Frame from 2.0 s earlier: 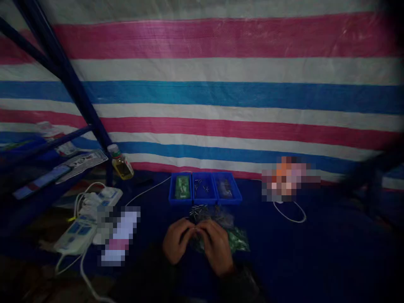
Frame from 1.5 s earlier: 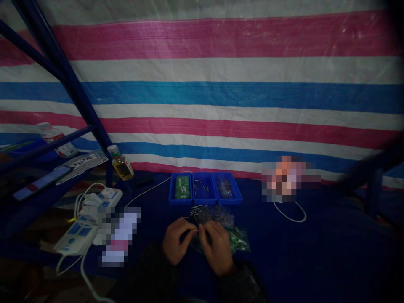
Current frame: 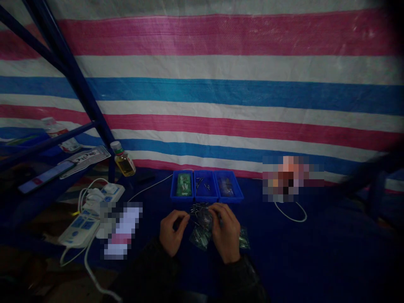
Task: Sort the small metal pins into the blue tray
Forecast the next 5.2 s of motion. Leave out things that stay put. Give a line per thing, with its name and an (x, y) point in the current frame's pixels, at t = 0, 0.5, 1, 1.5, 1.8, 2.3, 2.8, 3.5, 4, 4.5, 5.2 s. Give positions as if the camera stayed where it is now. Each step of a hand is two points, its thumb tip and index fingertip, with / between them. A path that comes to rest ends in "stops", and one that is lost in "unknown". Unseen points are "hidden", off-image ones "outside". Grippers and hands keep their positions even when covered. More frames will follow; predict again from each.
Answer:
small green plastic bag of pins: (200, 239) (200, 239) (193, 261) (187, 255) (191, 215) (195, 221) (196, 224) (197, 223) (196, 225) (199, 224) (199, 221)
left hand: (189, 216)/(190, 221) (200, 232)/(200, 227) (193, 302)/(196, 254) (188, 252)/(193, 250) (193, 214)/(192, 211) (195, 223)/(194, 225) (193, 223)/(189, 231) (193, 225)/(196, 220) (192, 222)/(189, 221) (192, 221)/(194, 223) (191, 220)/(194, 218)
right hand: (212, 210)/(207, 209) (223, 215)/(219, 214) (223, 229)/(219, 229) (205, 228)/(199, 226) (197, 216)/(195, 218) (203, 224)/(201, 218) (206, 227)/(205, 228) (208, 227)/(202, 224) (206, 229)/(200, 226) (206, 226)/(203, 226) (210, 227)/(203, 220)

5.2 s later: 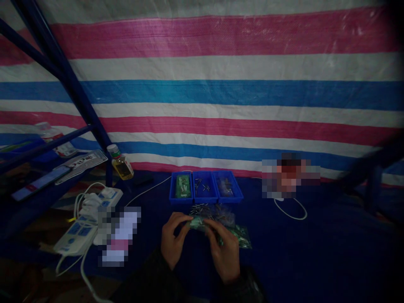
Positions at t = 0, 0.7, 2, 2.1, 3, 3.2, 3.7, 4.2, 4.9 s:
small green plastic bag of pins: (198, 223) (188, 209) (186, 183) (185, 187) stops
small green plastic bag of pins: (243, 237) (243, 237) (243, 235) (246, 237) (201, 229) (190, 233) (192, 225) (195, 224) (197, 223)
left hand: (191, 223)/(194, 220) (181, 209)/(177, 201) (189, 188)/(193, 178) (192, 195)/(198, 186) (160, 241)/(166, 233) (179, 238)/(186, 224) (189, 227)/(188, 226) (184, 224)/(191, 221) (186, 228)/(194, 225)
right hand: (210, 228)/(203, 222) (218, 226)/(226, 251) (244, 239)/(238, 225) (246, 238)/(241, 226) (206, 226)/(207, 224) (194, 227)/(193, 230) (204, 232)/(200, 226) (209, 232)/(201, 222) (206, 230)/(203, 223)

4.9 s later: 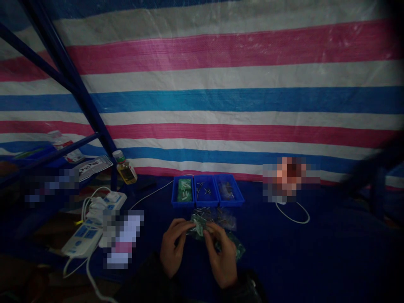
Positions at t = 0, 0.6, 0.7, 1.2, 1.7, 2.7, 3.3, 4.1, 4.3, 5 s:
small green plastic bag of pins: (198, 226) (196, 232) (196, 231) (196, 232) (195, 234) (195, 230) (196, 229) (196, 234) (195, 235) (196, 232)
left hand: (188, 230)/(196, 228) (189, 230)/(188, 228) (188, 231)/(187, 229) (186, 230)/(194, 228) (188, 229)/(191, 230) (187, 228)/(191, 229) (186, 230)/(186, 227) (191, 232)/(190, 231) stops
right hand: (207, 233)/(205, 226) (204, 234)/(199, 235) (204, 234)/(202, 232) (210, 234)/(202, 229) (204, 235)/(199, 232) (201, 239)/(199, 230) (204, 234)/(203, 228) (204, 235)/(199, 235) (204, 234)/(202, 230) (205, 235)/(203, 237)

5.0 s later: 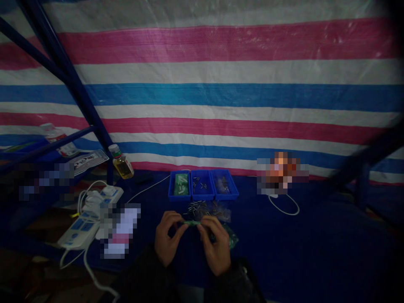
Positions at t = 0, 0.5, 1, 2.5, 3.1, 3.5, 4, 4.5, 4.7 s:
small green plastic bag of pins: (192, 224) (193, 223) (191, 229) (183, 181) (183, 181) (182, 179) (181, 184) stops
small green plastic bag of pins: (232, 238) (232, 238) (232, 238) (232, 238) (219, 232) (221, 230) (226, 232) (199, 226) (193, 221)
left hand: (185, 224)/(184, 225) (185, 223)/(189, 221) (183, 224)/(187, 223) (187, 191)/(191, 180) (189, 192)/(189, 180) (192, 190)/(190, 179) (187, 218)/(196, 211) (187, 222)/(192, 224) (186, 219)/(186, 219)
right hand: (201, 226)/(198, 228) (205, 227)/(198, 220) (199, 225)/(198, 222) (227, 222)/(233, 246) (219, 232)/(224, 226) (222, 231)/(225, 225) (224, 224)/(228, 231) (208, 223)/(202, 223) (199, 227)/(196, 223)

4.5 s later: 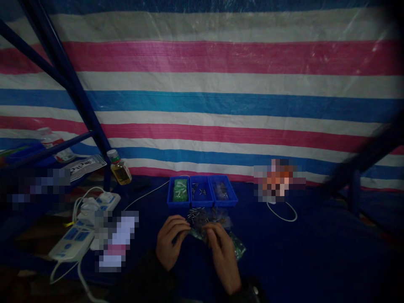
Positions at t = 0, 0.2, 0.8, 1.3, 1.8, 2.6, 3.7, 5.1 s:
right hand: (208, 229)/(203, 230) (199, 234)/(197, 230) (203, 238)/(196, 230) (203, 236)/(204, 228) stops

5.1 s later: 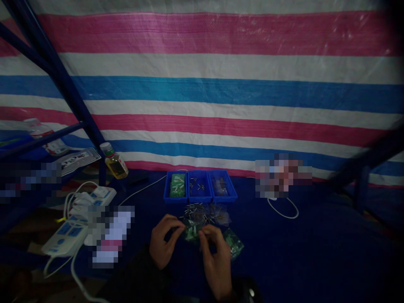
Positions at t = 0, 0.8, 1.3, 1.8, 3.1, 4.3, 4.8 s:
small green plastic bag of pins: (192, 231) (193, 231) (192, 230) (192, 231) (195, 231) (178, 183) (181, 186)
left hand: (182, 227)/(185, 228) (185, 230)/(185, 229) (184, 227)/(189, 227) (185, 228)/(187, 229) (182, 228)/(189, 229) (175, 178)/(174, 174) (183, 182)/(187, 180)
right hand: (203, 233)/(200, 231) (202, 233)/(201, 233) (203, 234)/(198, 230) (202, 235)/(198, 236) (204, 233)/(202, 231) (198, 237)/(213, 263) (216, 239)/(225, 262)

